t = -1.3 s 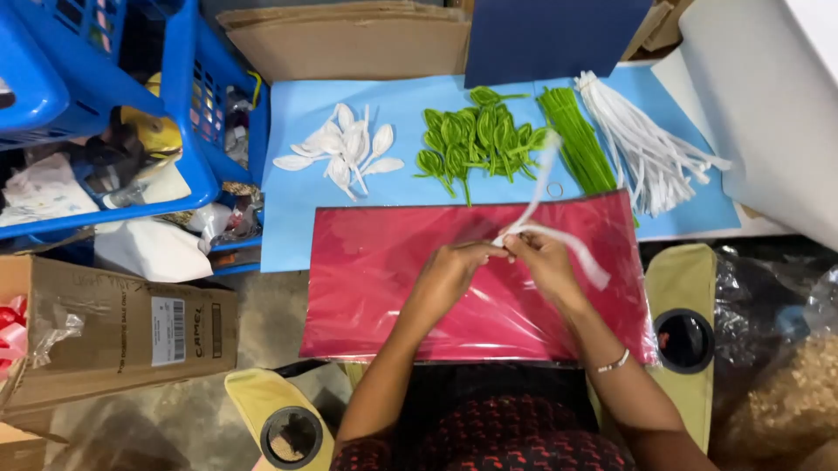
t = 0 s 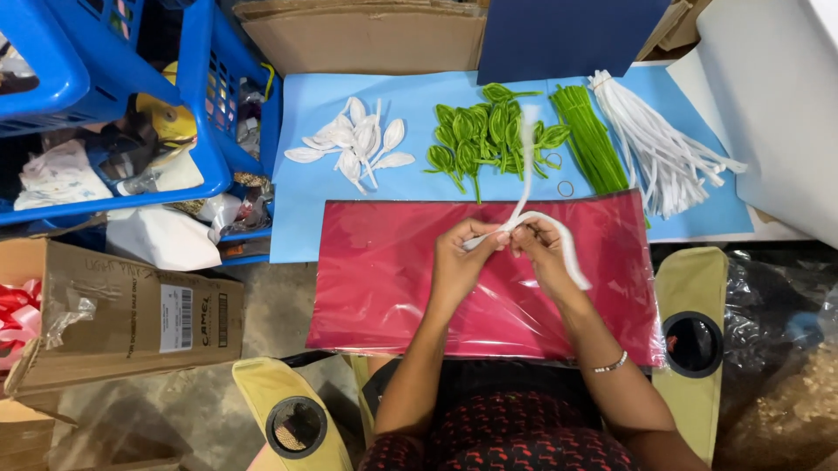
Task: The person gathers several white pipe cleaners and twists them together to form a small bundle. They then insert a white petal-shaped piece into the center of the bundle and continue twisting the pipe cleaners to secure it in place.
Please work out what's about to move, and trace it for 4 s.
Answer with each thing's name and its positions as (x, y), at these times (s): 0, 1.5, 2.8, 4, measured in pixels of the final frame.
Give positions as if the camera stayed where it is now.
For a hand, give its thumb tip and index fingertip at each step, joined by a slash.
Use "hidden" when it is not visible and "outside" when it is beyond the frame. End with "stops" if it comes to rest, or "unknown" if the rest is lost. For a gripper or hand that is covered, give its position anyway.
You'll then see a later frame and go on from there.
white pipe cleaner bundle with two long ends: (508, 228) (525, 266) (522, 279) (490, 235)
left hand: (505, 236)/(501, 226) (514, 270)/(518, 264) (520, 282)/(514, 280) (465, 244)/(473, 236)
right hand: (515, 228)/(519, 226) (514, 261)/(517, 270) (518, 275)/(515, 280) (564, 216)/(562, 226)

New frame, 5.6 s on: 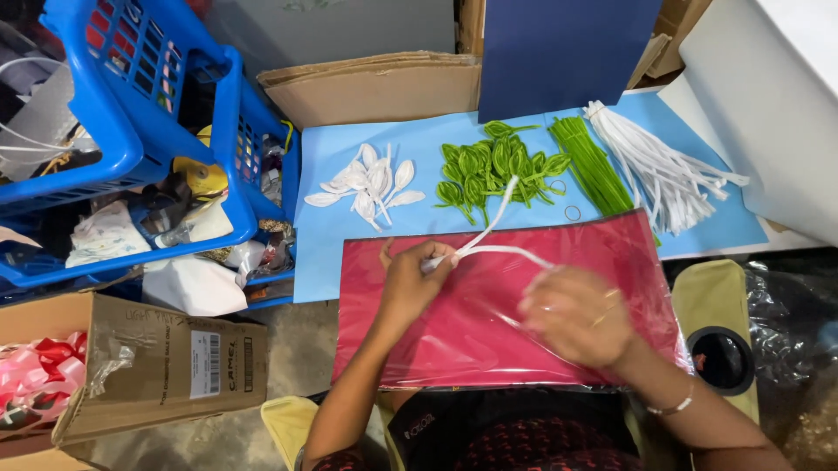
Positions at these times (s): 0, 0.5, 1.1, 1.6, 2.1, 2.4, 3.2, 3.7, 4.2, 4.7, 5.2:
white pipe cleaner bundle with two long ends: (461, 253) (493, 315) (497, 338) (496, 302) (511, 272) (522, 313) (497, 273) (509, 305) (507, 311) (506, 287) (495, 256)
left hand: (457, 262)/(460, 259) (494, 310)/(500, 312) (495, 346)/(502, 338) (496, 307)/(498, 299) (502, 278)/(506, 275) (522, 330)/(539, 332) (498, 276)/(497, 268) (513, 301)/(516, 301) (513, 315)/(516, 305) (500, 290)/(499, 284) (480, 262)/(492, 236)
right hand: (528, 327)/(524, 318) (508, 317)/(511, 311) (503, 354)/(507, 346) (506, 308)/(510, 312) (519, 273)/(519, 280) (537, 323)/(539, 331) (503, 280)/(511, 266) (527, 299)/(521, 297) (520, 318)/(515, 308) (510, 285)/(510, 292) (498, 262)/(496, 262)

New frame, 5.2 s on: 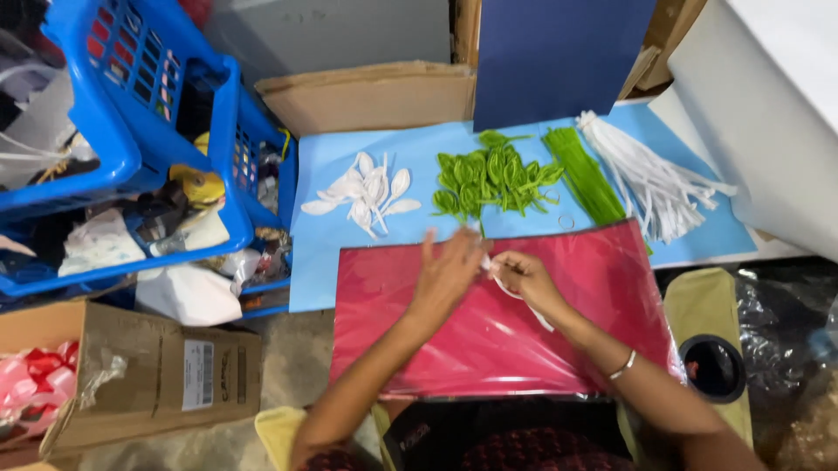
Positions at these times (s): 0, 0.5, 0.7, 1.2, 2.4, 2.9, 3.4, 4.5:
white pipe cleaner bundle with two long ends: (490, 266) (508, 251) (502, 264) (507, 265) (522, 293) (522, 291) (518, 281) (522, 284)
left hand: (475, 272)/(487, 246) (503, 272)/(503, 263) (500, 271)/(493, 257) (480, 278)/(469, 251) (528, 303)/(521, 283) (526, 294)/(523, 287) (525, 283)/(518, 276) (533, 288)/(519, 275)
right hand: (493, 271)/(490, 272) (514, 255)/(512, 254) (504, 275)/(506, 280) (510, 276)/(510, 276) (537, 278)/(536, 257) (550, 274)/(550, 252) (558, 257)/(557, 243) (539, 269)/(544, 260)

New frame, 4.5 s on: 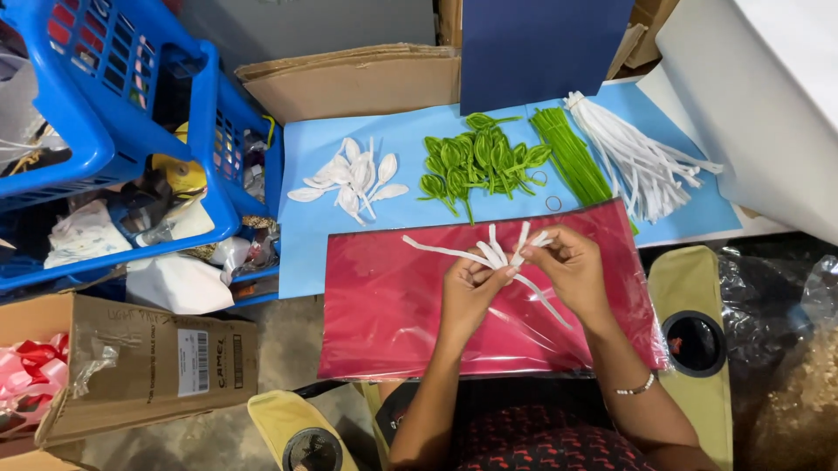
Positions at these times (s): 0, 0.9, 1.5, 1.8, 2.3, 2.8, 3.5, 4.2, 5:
white pipe cleaner bundle with two long ends: (507, 264) (502, 275) (493, 283) (490, 278) (491, 273) (492, 278) (498, 273) (507, 271) (508, 270)
left hand: (518, 269)/(504, 255) (518, 284)/(512, 259) (510, 294)/(508, 271) (501, 289)/(503, 274) (504, 277)/(502, 261) (511, 284)/(508, 269) (495, 268)/(504, 257) (514, 277)/(511, 260) (513, 276)/(508, 255)
right hand: (523, 249)/(528, 240) (520, 258)/(515, 222) (518, 261)/(512, 244) (519, 251)/(511, 239) (522, 247)/(517, 244) (520, 248)/(517, 248) (524, 242)/(524, 233) stops

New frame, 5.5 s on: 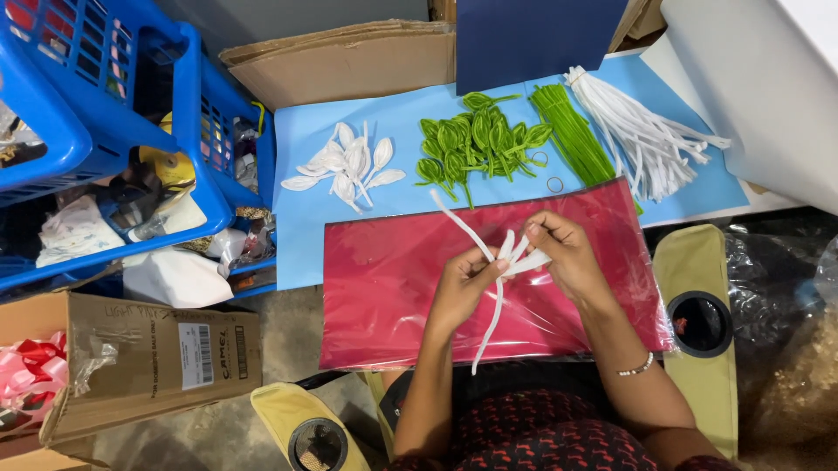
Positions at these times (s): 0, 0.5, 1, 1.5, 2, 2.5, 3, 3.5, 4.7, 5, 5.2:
white pipe cleaner bundle with two long ends: (511, 262) (510, 261) (512, 276) (511, 270) (511, 266) (514, 275) (504, 268) (512, 270) (508, 245) (508, 244) (502, 249)
left hand: (510, 263)/(510, 254) (506, 262)/(500, 253) (509, 272)/(510, 270) (506, 265)/(507, 262) (506, 261)/(505, 258) (513, 274)/(511, 268) (497, 268)/(496, 257) (502, 269)/(506, 266) (499, 241)/(491, 227) (500, 247)/(503, 230) (489, 241)/(504, 257)
right hand: (529, 223)/(525, 230) (535, 224)/(530, 235) (527, 255)/(520, 246) (527, 261)/(521, 230) (522, 248)/(517, 238) (537, 249)/(535, 235) (538, 260)/(532, 253) (552, 251)/(553, 266) (520, 239)/(527, 239) (514, 242)/(514, 218) (513, 244)/(511, 225)

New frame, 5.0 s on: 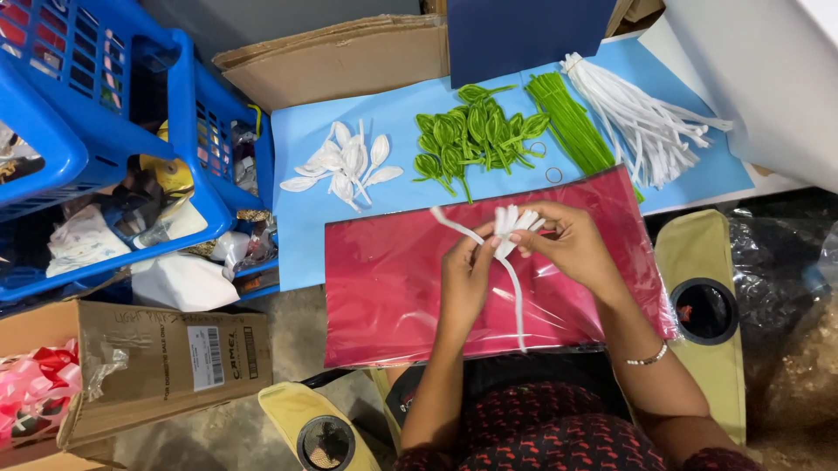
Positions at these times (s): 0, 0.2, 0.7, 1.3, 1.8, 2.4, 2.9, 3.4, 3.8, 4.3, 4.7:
white pipe cleaner bundle with two long ends: (504, 237) (499, 242) (497, 236) (488, 234) (483, 236) (492, 236) (504, 242) (514, 252) (513, 257) (506, 245) (503, 250)
left hand: (497, 240)/(499, 223) (485, 235)/(501, 250) (493, 228)/(485, 249) (510, 240)/(497, 250) (506, 255)/(498, 249) (517, 254)/(504, 255) (508, 259)/(524, 245) (508, 278)/(527, 261) (508, 281)/(530, 259) (515, 260)/(526, 252) (504, 269)/(520, 253)
right hand: (511, 235)/(510, 211) (510, 237)/(508, 218) (509, 236)/(507, 215) (495, 220)/(491, 204) (489, 228)/(484, 206) (494, 216)/(498, 214) (509, 212)/(517, 212) (510, 222)/(517, 231) (522, 210)/(524, 224) (518, 231)/(519, 217) (526, 229)/(516, 216)

